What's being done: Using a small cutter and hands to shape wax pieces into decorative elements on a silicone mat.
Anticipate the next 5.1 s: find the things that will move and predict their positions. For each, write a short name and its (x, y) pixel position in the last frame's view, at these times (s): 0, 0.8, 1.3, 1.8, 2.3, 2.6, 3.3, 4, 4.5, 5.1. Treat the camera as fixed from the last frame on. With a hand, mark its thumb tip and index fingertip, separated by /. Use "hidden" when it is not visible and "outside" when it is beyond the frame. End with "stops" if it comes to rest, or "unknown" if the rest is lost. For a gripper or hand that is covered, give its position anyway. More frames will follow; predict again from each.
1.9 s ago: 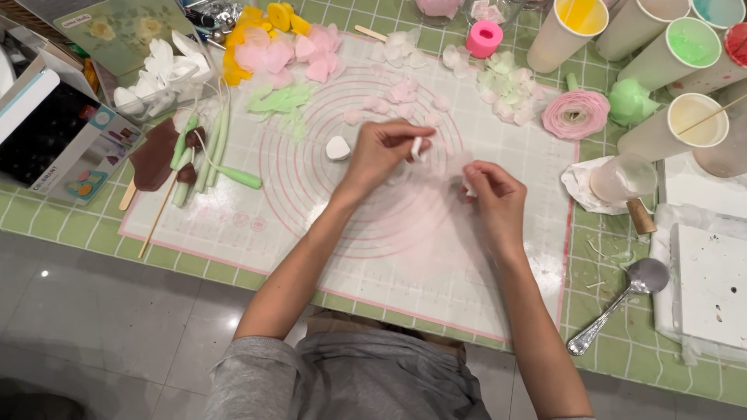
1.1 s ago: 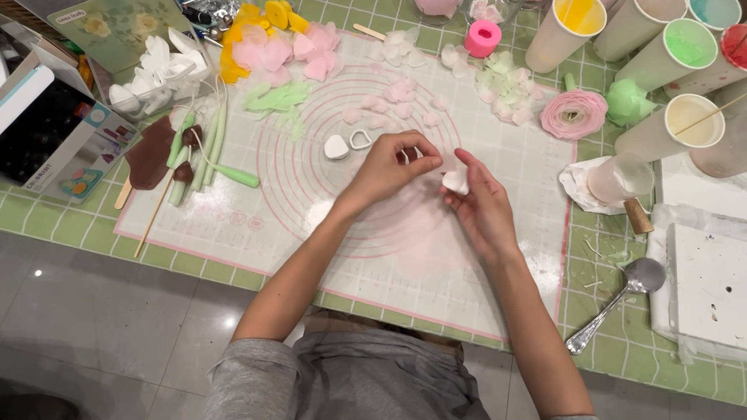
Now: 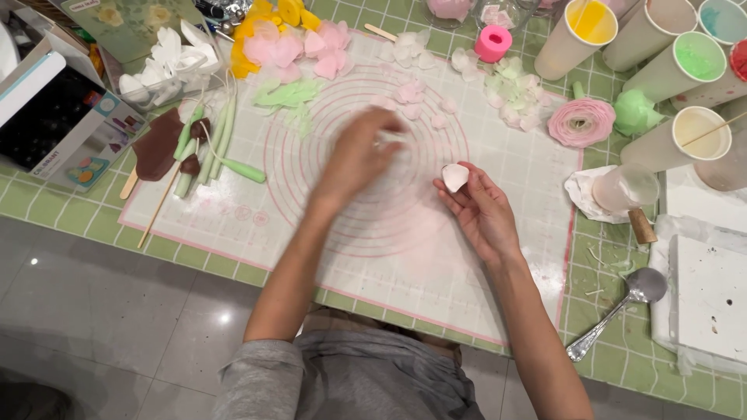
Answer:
white petal mold, rounded half: hidden (458, 177) (462, 173) (466, 176) (459, 180) (465, 177) (462, 184) (461, 175) (390, 145) (344, 153)
white petal mold, cupped half: (455, 177) (459, 180) (461, 181) hidden hidden hidden (461, 198) (461, 185) (474, 175) (472, 180)
thin pale pink wax petal: (454, 175) hidden hidden hidden hidden hidden hidden hidden (473, 173) (469, 172)
left hand: (401, 147)/(398, 131) (444, 193)/(465, 166) (447, 192)/(478, 157) (461, 188)/(458, 174) (459, 188)/(444, 179) (464, 191)/(456, 175) (461, 185)/(449, 181) (459, 197)/(468, 163) (392, 164)/(390, 138) (460, 180)/(462, 165)
right hand: (477, 172)/(456, 166) (479, 172)/(465, 181) (473, 175)/(462, 167) (469, 186)/(471, 169) (466, 188)/(462, 170) (473, 184)/(469, 166) (469, 189)/(462, 172) (474, 180)/(466, 165) (492, 176)/(472, 154) (488, 174)/(468, 171)

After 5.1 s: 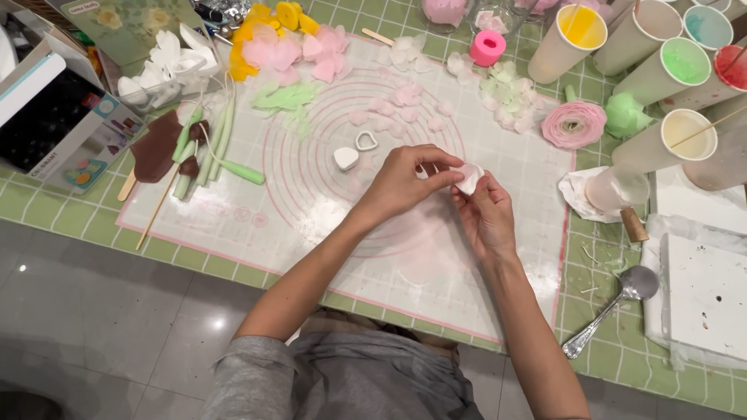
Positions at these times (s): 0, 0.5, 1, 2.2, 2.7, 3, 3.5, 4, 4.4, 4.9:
white petal-shaped outline cutter: (366, 141) hidden hidden (430, 172) (432, 173) (433, 171) (436, 170) (440, 168) (436, 171) (441, 165)
white petal mold, cupped half: (469, 181) (476, 169) (492, 166) (462, 187) (461, 181) hidden hidden hidden (502, 155) (511, 168)
thin pale pink wax petal: (466, 173) (430, 132) hidden hidden hidden hidden hidden hidden hidden hidden
left hand: (457, 180)/(459, 166) (421, 136)/(419, 131) (410, 116)/(413, 110) (426, 186)/(435, 164) (419, 176)/(423, 164) (420, 168)/(420, 161) (431, 169)/(431, 164) (431, 172)/(425, 160) (423, 171)/(418, 164) (431, 179)/(436, 161)
right hand: (485, 175)/(464, 172) (497, 169)/(476, 161) (510, 165)/(495, 150) (440, 189)/(445, 169) (436, 180)/(440, 163) (435, 181)/(438, 166) (437, 182)/(440, 173) (437, 181)/(441, 169) (479, 153)/(476, 144) (493, 158)/(486, 152)

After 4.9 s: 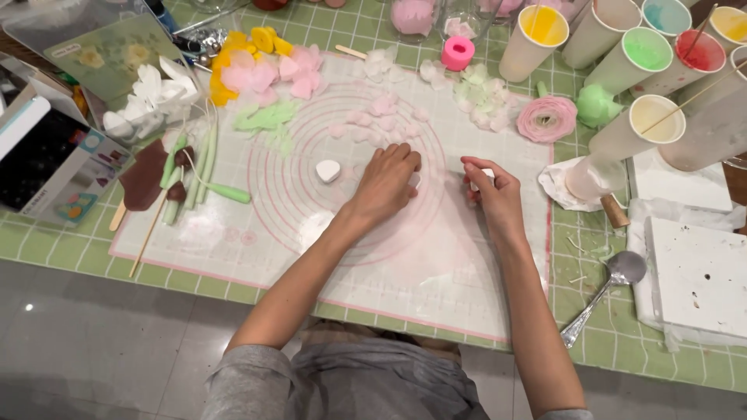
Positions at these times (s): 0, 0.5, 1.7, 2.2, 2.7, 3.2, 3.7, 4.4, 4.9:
white petal-shaped outline cutter: (416, 178) (419, 183) (402, 155) (434, 180) (429, 187) (415, 173) (389, 171) (353, 168) (353, 168)
white petal mold, cupped half: (487, 175) (486, 177) (455, 194) (465, 198) (461, 204) (468, 192) (466, 191) (436, 192) (436, 190)
thin pale pink wax petal: hidden hidden (402, 157) (435, 181) (432, 187) (438, 179) (435, 178) (436, 187) (434, 187)
left hand: (411, 192)/(414, 174) (413, 198)/(417, 184) (411, 169)/(411, 153) (434, 180)/(436, 173) (432, 186)/(435, 183) (414, 166)/(424, 159) (406, 162)/(405, 156) (430, 192)/(421, 188) (427, 187)/(423, 175)
right hand: (468, 167)/(461, 162) (467, 171)/(460, 166) (430, 198)/(434, 177) (439, 194)/(442, 173) (434, 200)/(435, 182) (445, 189)/(444, 191) (445, 186)/(441, 187) (450, 181)/(425, 179) (452, 180)/(429, 177)

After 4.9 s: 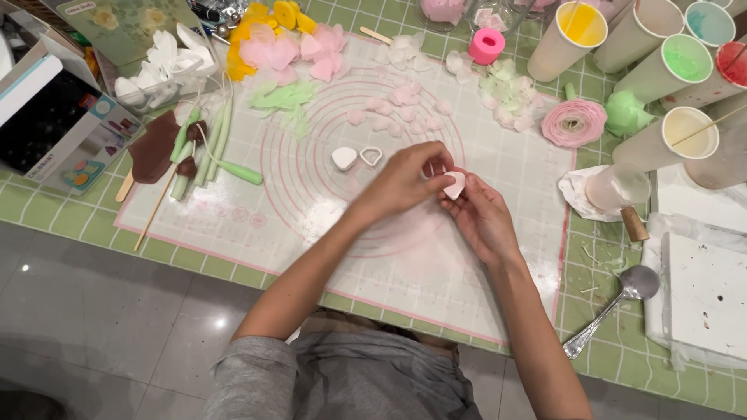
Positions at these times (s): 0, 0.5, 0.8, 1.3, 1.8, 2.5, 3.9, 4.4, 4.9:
white petal mold, rounded half: (344, 157) (369, 145) (460, 172) (458, 178) (463, 180) (468, 174) (466, 178) (463, 171) (361, 130)
white petal mold, cupped half: (454, 184) (465, 174) (462, 180) (462, 187) (462, 194) hidden (462, 191) (466, 181) (472, 174)
thin pale pink wax petal: (453, 182) (464, 171) hidden hidden hidden hidden hidden hidden (471, 172)
left hand: (447, 181)/(444, 168) (370, 160)/(376, 134) (458, 187)/(469, 160) (452, 191)/(468, 167) (460, 190)/(459, 174) (466, 189)/(462, 170) (462, 181)/(460, 174) (456, 191)/(459, 160) (372, 145)/(356, 128)
right hand: (472, 176)/(447, 171) (490, 168)/(462, 164) (477, 173)/(453, 166) (465, 180)/(454, 166) (467, 190)/(464, 169) (474, 182)/(466, 161) (470, 184)/(466, 163) (480, 181)/(467, 161) (491, 176)/(468, 160)

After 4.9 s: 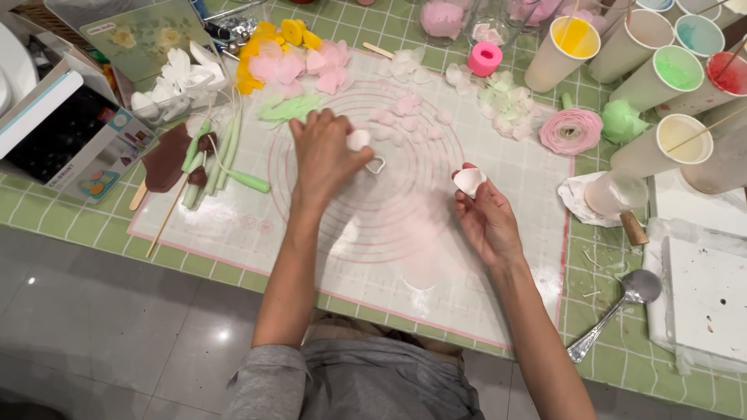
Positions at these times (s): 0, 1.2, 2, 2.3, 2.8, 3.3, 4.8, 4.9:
white petal-shaped outline cutter: (376, 165) (376, 165) (382, 161) (449, 176) (453, 178) (454, 178) (462, 180) (462, 178)
white petal mold, cupped half: (468, 181) (480, 174) (541, 186) (502, 184) (484, 184) (479, 181) (480, 183) (493, 180)
left hand: (370, 155)/(354, 139) (352, 108)/(350, 109) (384, 170)/(384, 150) (449, 191)/(450, 169) (444, 186)/(449, 164) (438, 181)/(443, 170) (451, 184)/(444, 172) (448, 182)/(446, 172)
right hand: (487, 182)/(464, 168) (498, 175)/(481, 162) (553, 164)/(542, 166) (477, 185)/(476, 175) (459, 186)/(461, 171) (450, 189)/(459, 172) (455, 189)/(462, 175) (469, 184)/(474, 162)

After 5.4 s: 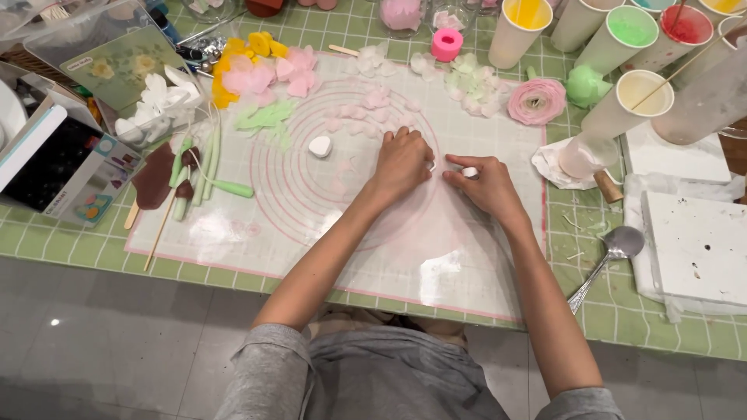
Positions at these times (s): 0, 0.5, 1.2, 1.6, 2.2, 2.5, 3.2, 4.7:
white petal-shaped outline cutter: (432, 166) (428, 169) (424, 174) (414, 139) (415, 154) (415, 158) (379, 140) (338, 149)
white petal mold, cupped half: (469, 171) (466, 175) (468, 163) (459, 156) (454, 172) (448, 177) (467, 167) (419, 170)
thin pale pink wax petal: hidden hidden hidden (417, 141) (419, 156) (419, 159) (433, 152) (416, 166)
left hand: (425, 173)/(430, 159) (420, 167)/(425, 161) (418, 182)/(423, 171) (425, 153)/(427, 147) (421, 157)/(424, 150) (419, 160)/(423, 154) (386, 138)/(379, 136) (414, 163)/(407, 155)
right hand: (447, 176)/(449, 158) (443, 182)/(446, 161) (447, 168)/(447, 153) (436, 155)/(434, 142) (428, 167)/(428, 150) (421, 173)/(421, 155) (444, 159)/(439, 159) (433, 160)/(409, 156)

